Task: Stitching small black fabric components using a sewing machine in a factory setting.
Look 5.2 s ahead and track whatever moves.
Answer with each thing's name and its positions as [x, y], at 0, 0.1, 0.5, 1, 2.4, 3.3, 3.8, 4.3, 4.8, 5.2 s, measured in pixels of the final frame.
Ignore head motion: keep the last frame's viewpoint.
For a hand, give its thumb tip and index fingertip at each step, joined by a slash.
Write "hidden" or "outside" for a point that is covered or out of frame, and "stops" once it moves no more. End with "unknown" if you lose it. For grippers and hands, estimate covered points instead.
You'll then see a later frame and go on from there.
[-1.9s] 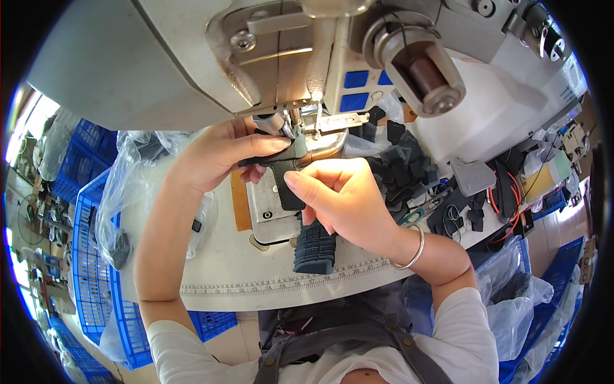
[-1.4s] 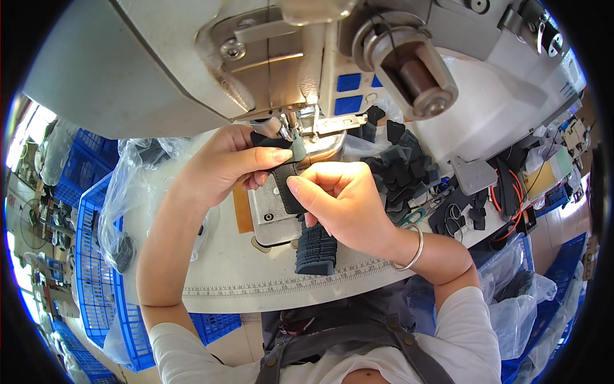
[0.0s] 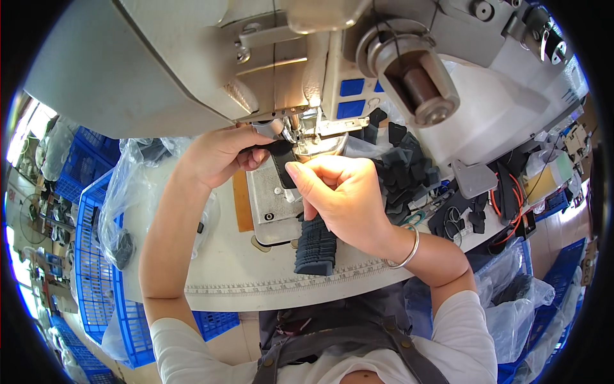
black T-shaped fabric assembly: [282, 154] [282, 155] [281, 156] [182, 219] stops
dark gray fabric strip: hidden hidden hidden hidden [326, 270] [318, 216] [315, 217] [318, 216] [316, 217] [311, 206]
black fabric tab with tail: hidden hidden hidden hidden [415, 206] [343, 231] [329, 240] [328, 241] [335, 242] [328, 232]
left hand: [270, 131]/[264, 146] [270, 131]/[264, 146] [279, 134]/[282, 138] [177, 218]/[173, 204] [328, 280]/[317, 265] [333, 230]/[312, 225] [323, 225]/[305, 223] [323, 224]/[308, 222] [319, 226]/[320, 223] [312, 203]/[313, 211]
right hand: [296, 172]/[309, 201] [295, 175]/[308, 203] [296, 176]/[304, 203] [385, 198]/[378, 207] [415, 220]/[412, 203] [348, 248]/[347, 232] [334, 251]/[333, 238] [334, 249]/[334, 237] [342, 231]/[353, 233] [335, 216]/[341, 222]

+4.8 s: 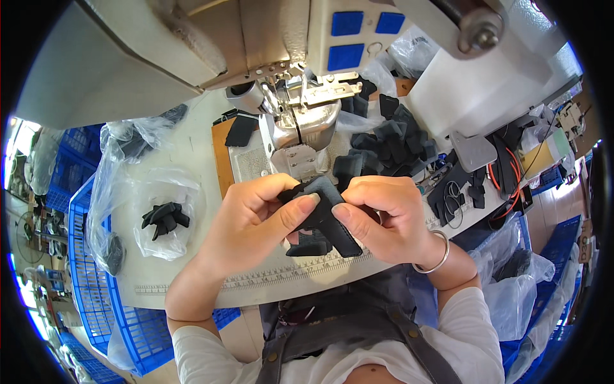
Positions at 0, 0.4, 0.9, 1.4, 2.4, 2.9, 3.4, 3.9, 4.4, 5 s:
dark gray fabric strip: [308, 199] [301, 187] [261, 142] [261, 139] [264, 138] [261, 138] [270, 135] [270, 124] [257, 115] [256, 119]
black fabric tab with tail: [331, 226] [323, 215] [280, 171] [274, 168] [275, 167] [275, 166] [274, 161] [269, 151] [266, 138] [265, 137]
left hand: [312, 208]/[313, 206] [302, 182]/[303, 192] [265, 118]/[279, 123] [259, 118]/[273, 118] [262, 121]/[271, 119] [256, 120]/[261, 131] [270, 134]/[265, 144] [264, 125]/[263, 128] [256, 110]/[254, 114] [251, 106]/[254, 115]
right hand: [338, 213]/[350, 214] [329, 196]/[336, 202] [294, 145]/[308, 179] [290, 139]/[298, 175] [293, 143]/[303, 181] [287, 156]/[302, 192] [281, 172]/[292, 198] [277, 162]/[292, 190] [277, 152]/[290, 184] [276, 151]/[298, 187]

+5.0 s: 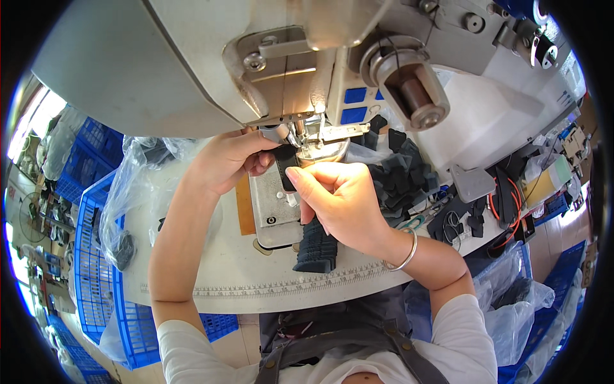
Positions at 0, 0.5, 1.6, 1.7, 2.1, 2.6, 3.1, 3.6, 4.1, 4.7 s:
dark gray fabric strip: [278, 147] [280, 147] [187, 221] [187, 221] [187, 221] [187, 221] [187, 221] hidden hidden hidden
dark gray fabric strip: hidden hidden [320, 265] [319, 265] [318, 267] [320, 270] [318, 229] [328, 225] stops
black fabric tab with tail: hidden hidden hidden hidden [353, 214] [390, 207] [380, 216] [338, 240] [333, 243] [340, 247]
left hand: [275, 135]/[277, 143] [285, 140]/[284, 145] [318, 277]/[315, 258] [316, 278]/[312, 259] [309, 279]/[312, 266] [314, 277]/[311, 270] [308, 227]/[305, 222] [327, 232]/[321, 229] [321, 231]/[313, 229] [325, 228]/[317, 224]
right hand: [294, 177]/[310, 209] [297, 181]/[305, 207] [380, 238]/[389, 232] [374, 231]/[383, 217] [363, 225]/[357, 219] [404, 210]/[398, 194] [399, 220]/[394, 211] [350, 245]/[350, 234] [340, 252]/[340, 241] [345, 237]/[352, 240]

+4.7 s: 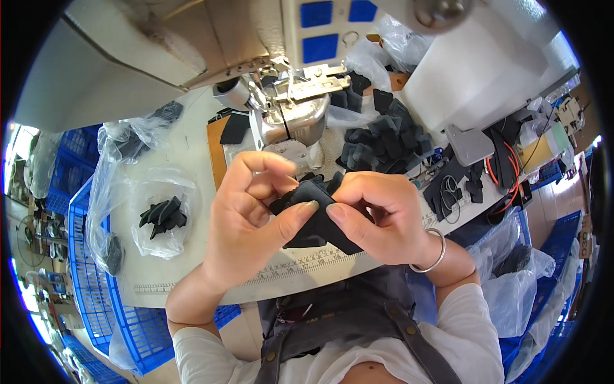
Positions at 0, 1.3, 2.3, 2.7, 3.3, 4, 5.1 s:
dark gray fabric strip: [307, 202] [246, 132] [253, 129] [257, 128] [248, 113] [240, 109] [161, 214]
black fabric tab with tail: [326, 226] [267, 163] [265, 160] [264, 160] [256, 143] [255, 135] [162, 223]
left hand: [307, 205]/[297, 201] [251, 117]/[262, 114] [256, 126]/[258, 133] [262, 126]/[260, 133] [252, 116]/[253, 120] [241, 106]/[245, 108] [149, 218]/[144, 206]
right hand: [332, 214]/[340, 216] [282, 138]/[291, 171] [274, 166]/[284, 191] [274, 168]/[283, 192] [267, 154]/[278, 181] [268, 150]/[281, 179] [380, 158]/[382, 162]

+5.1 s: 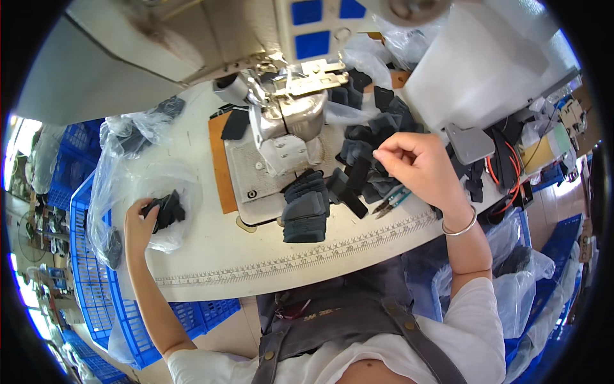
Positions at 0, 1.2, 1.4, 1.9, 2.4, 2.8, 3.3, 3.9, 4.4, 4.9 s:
dark gray fabric strip: [305, 205] [295, 196] [300, 187] [297, 190] [298, 192] [298, 191] [302, 195] [292, 183] [253, 132] [253, 125]
black fabric tab with tail: hidden [328, 175] [316, 203] [311, 215] [311, 217] [312, 216] [323, 225] [320, 210] [270, 162] [269, 155]
left hand: [154, 210]/[150, 199] [290, 202]/[289, 191] [294, 189]/[293, 189] [292, 191]/[281, 194] [291, 193]/[282, 197] [291, 193]/[283, 196] [293, 187]/[290, 186] [293, 181]/[296, 187] [261, 115]/[270, 119] [255, 112]/[265, 109]
right hand: [381, 156]/[382, 160] [352, 195]/[351, 166] [330, 222]/[326, 200] [317, 216]/[317, 205] [318, 219]/[316, 205] [316, 215]/[314, 204] [327, 205]/[334, 210] [325, 190]/[330, 197] [288, 141]/[293, 165] [286, 136]/[289, 163]

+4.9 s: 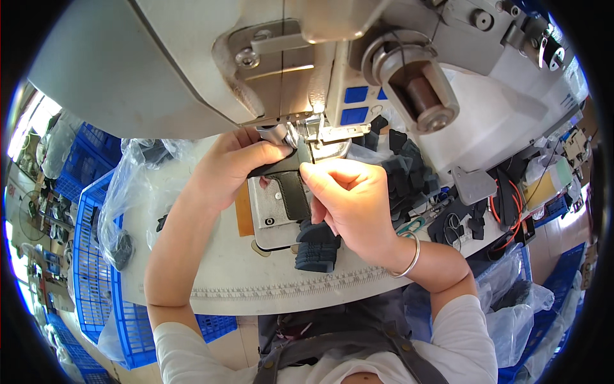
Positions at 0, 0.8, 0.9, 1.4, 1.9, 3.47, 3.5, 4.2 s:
dark gray fabric strip: [282, 163] [280, 164] [283, 164] [289, 162] [286, 152] [275, 150] [275, 149] [211, 153]
black fabric tab with tail: [292, 190] [289, 187] [290, 186] [290, 185] [285, 176] [285, 165] [285, 165] [222, 178]
left hand: [281, 149]/[290, 146] [281, 148]/[285, 153] [283, 154]/[285, 164] [289, 158]/[289, 161] [281, 151]/[282, 151] [278, 133]/[280, 134] [278, 133]/[280, 133] [217, 158]/[221, 161]
right hand: [308, 174]/[310, 199] [297, 193]/[307, 218] [294, 202]/[307, 226] [295, 201]/[308, 224] [290, 192]/[289, 210] [291, 180]/[299, 208] [292, 179]/[295, 208] [289, 205]/[286, 217]

